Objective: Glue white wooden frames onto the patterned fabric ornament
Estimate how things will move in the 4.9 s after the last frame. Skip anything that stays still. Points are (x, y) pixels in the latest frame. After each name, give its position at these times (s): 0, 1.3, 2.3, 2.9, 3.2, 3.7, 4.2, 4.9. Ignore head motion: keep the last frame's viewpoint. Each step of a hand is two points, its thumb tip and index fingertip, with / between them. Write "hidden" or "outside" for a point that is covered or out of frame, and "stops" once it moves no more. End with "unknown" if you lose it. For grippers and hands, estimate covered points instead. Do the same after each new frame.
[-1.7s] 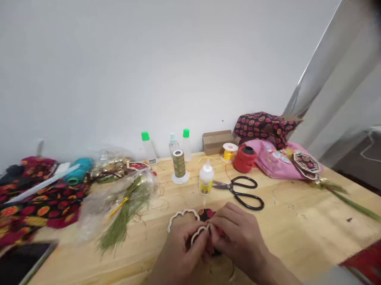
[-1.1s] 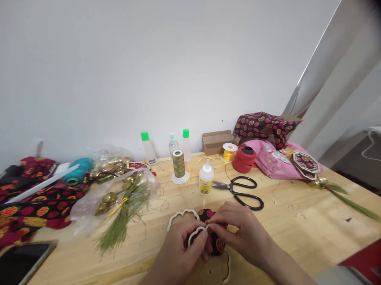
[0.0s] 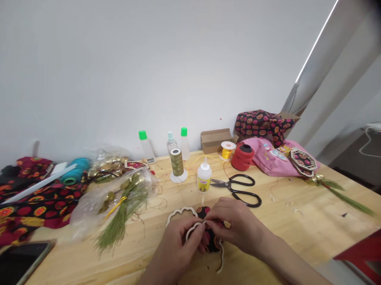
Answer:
broken white scalloped frame piece: (198, 224) (199, 224) (201, 219) (199, 218) (205, 215) (212, 210) (219, 205) (210, 196)
left hand: (207, 222)/(210, 241) (207, 223)/(209, 245) (208, 220)/(210, 244) (204, 218)/(207, 237) (211, 213)/(212, 234) (216, 209)/(217, 230) (215, 206)/(212, 227) (207, 201)/(208, 209)
right hand: (209, 220)/(206, 227) (208, 220)/(206, 228) (216, 215)/(208, 220) (210, 218)/(204, 216) (213, 214)/(208, 220) (217, 208)/(222, 220) (236, 199)/(233, 206) (278, 187)/(281, 200)

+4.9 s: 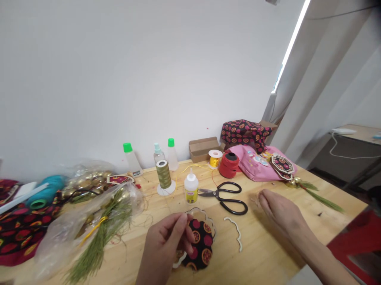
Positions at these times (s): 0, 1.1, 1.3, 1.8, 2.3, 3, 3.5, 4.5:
broken white scalloped frame piece: (195, 209) (198, 227) (198, 224) (196, 221) (197, 215) (200, 218) (199, 228) (189, 273)
left hand: (192, 215)/(194, 223) (203, 224)/(203, 246) (203, 222)/(203, 247) (202, 220)/(203, 241) (193, 215)/(195, 225) (199, 219)/(203, 227) (206, 223)/(208, 250) (206, 225)/(206, 248)
right hand: (261, 194)/(264, 206) (203, 226)/(206, 236) (204, 224)/(207, 234) (218, 216)/(218, 226) (262, 196)/(260, 200) (211, 222)/(207, 222) (203, 230)/(210, 241) (204, 220)/(206, 235)

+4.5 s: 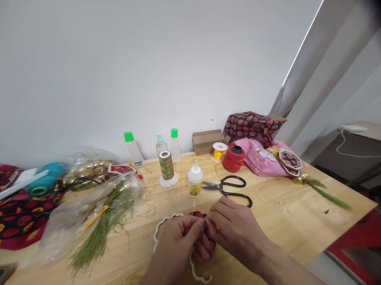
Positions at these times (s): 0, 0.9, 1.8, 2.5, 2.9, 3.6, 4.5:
broken white scalloped frame piece: (194, 265) (204, 215) (196, 220) (197, 214) (199, 213) (201, 211) (199, 213)
left hand: (212, 219)/(211, 241) (209, 215)/(210, 230) (207, 216)/(208, 238) (204, 212)/(207, 232) (200, 209)/(199, 229) (203, 211)/(205, 228) (201, 210)/(201, 230)
right hand: (209, 213)/(211, 228) (211, 213)/(208, 217) (210, 213)/(207, 223) (207, 208)/(204, 217) (219, 204)/(217, 216) (241, 206)/(235, 202) (242, 189)/(240, 195)

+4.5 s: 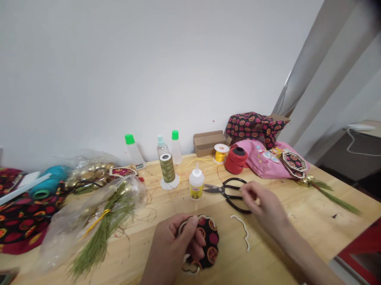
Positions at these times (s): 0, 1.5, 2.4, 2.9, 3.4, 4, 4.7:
broken white scalloped frame piece: (200, 217) (197, 203) (226, 227) stops
white scalloped wooden ring frame: hidden hidden (174, 236) (180, 197) (193, 196) (171, 206) (167, 214)
white glue bottle with yellow label: (196, 184) (196, 184) (194, 182) (221, 172) (220, 174) (220, 174) (220, 169)
left hand: (202, 214)/(202, 235) (199, 218)/(203, 214) (183, 255)/(176, 205) (162, 185)/(185, 176) (176, 197)/(166, 178) (145, 188)/(173, 176) (153, 196)/(171, 186)
right hand: (245, 192)/(242, 198) (207, 208)/(210, 220) (191, 196)/(189, 179) (213, 176)/(208, 174) (203, 188)/(210, 182) (220, 168)/(210, 163) (224, 173)/(217, 159)

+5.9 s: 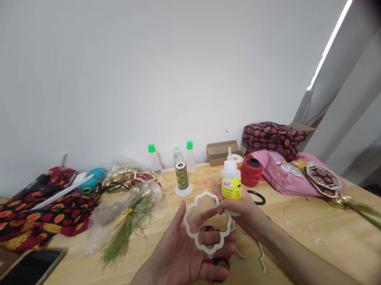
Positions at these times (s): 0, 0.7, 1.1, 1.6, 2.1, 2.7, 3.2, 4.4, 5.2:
white scalloped wooden ring frame: (208, 223) (194, 213) (195, 216) (185, 206) (206, 223) (213, 231) (213, 230) (206, 223) (207, 224)
white glue bottle with yellow label: (231, 184) (230, 179) (235, 174) (238, 175) (241, 174) (243, 187) (246, 190) (243, 187) (241, 189)
left hand: (188, 203)/(222, 212) (183, 207)/(198, 193) (179, 204)/(200, 197) (172, 207)/(194, 190) (192, 219)/(208, 202) (200, 221)/(217, 208) (201, 218)/(218, 208) (194, 205)/(215, 208) (196, 206)/(216, 211)
right hand: (219, 207)/(222, 198) (233, 188)/(229, 170) (241, 175)/(240, 159) (247, 165)/(236, 166) (242, 168)/(236, 169) (225, 193)/(232, 190) (226, 194)/(236, 194) (223, 193)/(225, 189) (220, 195)/(225, 187)

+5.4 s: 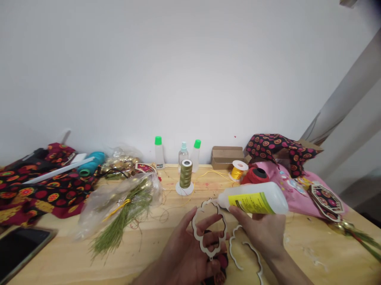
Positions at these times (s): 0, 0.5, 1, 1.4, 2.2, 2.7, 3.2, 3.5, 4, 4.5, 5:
white glue bottle with yellow label: (253, 200) (254, 201) (255, 204) (258, 197) (252, 202) (246, 201) (245, 203) (244, 205) (266, 191) (256, 203) (254, 202)
right hand: (230, 201)/(236, 192) (230, 203)/(236, 195) (233, 202)/(238, 198) (236, 198)/(239, 193) (230, 202)/(237, 193) (227, 202)/(230, 194) (224, 205)/(228, 192) (224, 205)/(227, 198) (250, 190)/(246, 191) (231, 206)/(235, 194) (231, 205)/(235, 194)

